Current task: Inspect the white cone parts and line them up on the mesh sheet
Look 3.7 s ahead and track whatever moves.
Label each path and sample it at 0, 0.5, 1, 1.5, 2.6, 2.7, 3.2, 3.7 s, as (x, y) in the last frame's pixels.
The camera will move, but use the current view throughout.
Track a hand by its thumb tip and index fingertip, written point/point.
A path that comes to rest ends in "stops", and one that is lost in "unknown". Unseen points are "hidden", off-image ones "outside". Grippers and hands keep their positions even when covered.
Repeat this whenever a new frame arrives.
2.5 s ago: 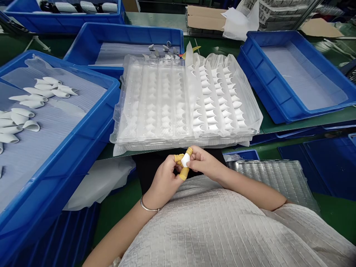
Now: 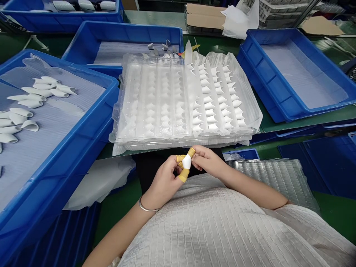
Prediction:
right hand: (191, 160)/(191, 160) (188, 161)/(194, 161) (192, 160)/(192, 162) (188, 158)/(192, 160) (192, 160)/(193, 162) (189, 159)/(192, 161) (189, 149)/(193, 158) (188, 157)/(191, 160)

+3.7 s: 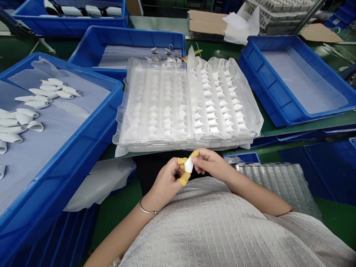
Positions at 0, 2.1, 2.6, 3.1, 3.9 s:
white plastic cone part: hidden hidden hidden (80, 157) (190, 156)
white plastic cone part: hidden hidden hidden (68, 178) (178, 168)
left hand: (189, 172)/(189, 166) (27, 138)/(18, 137) unknown

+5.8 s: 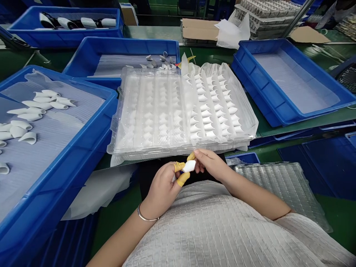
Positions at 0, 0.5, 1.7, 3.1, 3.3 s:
white plastic cone part: (189, 166) (186, 166) (187, 165) (199, 171) (208, 115)
left hand: (187, 173)/(185, 175) (185, 171)/(182, 168) (185, 171)/(181, 167) (188, 176)/(195, 175) (192, 152)/(196, 135)
right hand: (193, 149)/(190, 163) (190, 172)/(187, 163) (190, 171)/(186, 163) (198, 166)/(200, 168) (213, 116)/(216, 119)

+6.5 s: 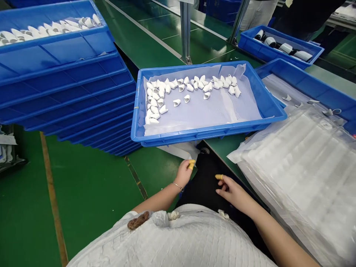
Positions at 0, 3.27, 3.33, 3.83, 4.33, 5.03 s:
white mesh sheet: (181, 151) (333, 186) (340, 189) outside (336, 204) (349, 211)
left hand: (193, 162)/(194, 161) (291, 122)/(274, 120) (289, 132)/(273, 123) (312, 160)/(288, 139) (304, 143)/(285, 129) (290, 153)/(279, 136)
right hand: (218, 190)/(216, 182) outside outside unknown

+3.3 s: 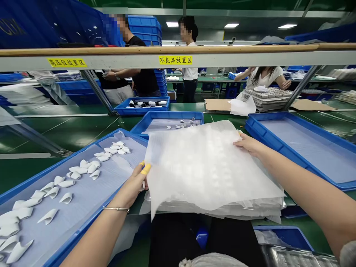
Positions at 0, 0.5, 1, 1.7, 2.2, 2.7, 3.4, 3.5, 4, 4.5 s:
white plastic cone part: hidden hidden hidden (154, 187) hidden hidden (173, 254) (180, 242) (193, 235) (200, 244)
white mesh sheet: (205, 165) (217, 174) (218, 167) (218, 169) (216, 169) (216, 167) (212, 163) stops
left hand: (153, 166)/(151, 162) (169, 172)/(163, 164) (168, 161)/(163, 157) (165, 175)/(163, 163) (183, 203)/(179, 201) (180, 215)/(178, 209) (160, 216)/(183, 216) (164, 219)/(185, 218) (197, 246)/(194, 232) (202, 258)/(199, 258)

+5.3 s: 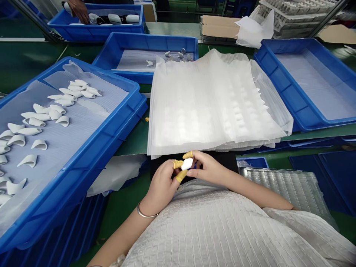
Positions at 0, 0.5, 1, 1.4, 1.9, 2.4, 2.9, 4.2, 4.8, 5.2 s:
left hand: (187, 173)/(184, 170) (188, 173)/(186, 171) (188, 173)/(184, 168) (178, 164)/(181, 172) (183, 168)/(180, 165) (186, 172)/(184, 172) (187, 172)/(184, 168) (186, 172)/(184, 163) (192, 171)/(191, 162) (193, 171)/(192, 164)
right hand: (185, 174)/(184, 160) (192, 152)/(191, 166) (186, 165)/(187, 166) (186, 162)/(186, 167) (188, 170)/(185, 156) (190, 154)/(191, 166) (188, 162)/(189, 170) (188, 168)/(190, 167) (188, 170)/(190, 167) (189, 173)/(191, 169)

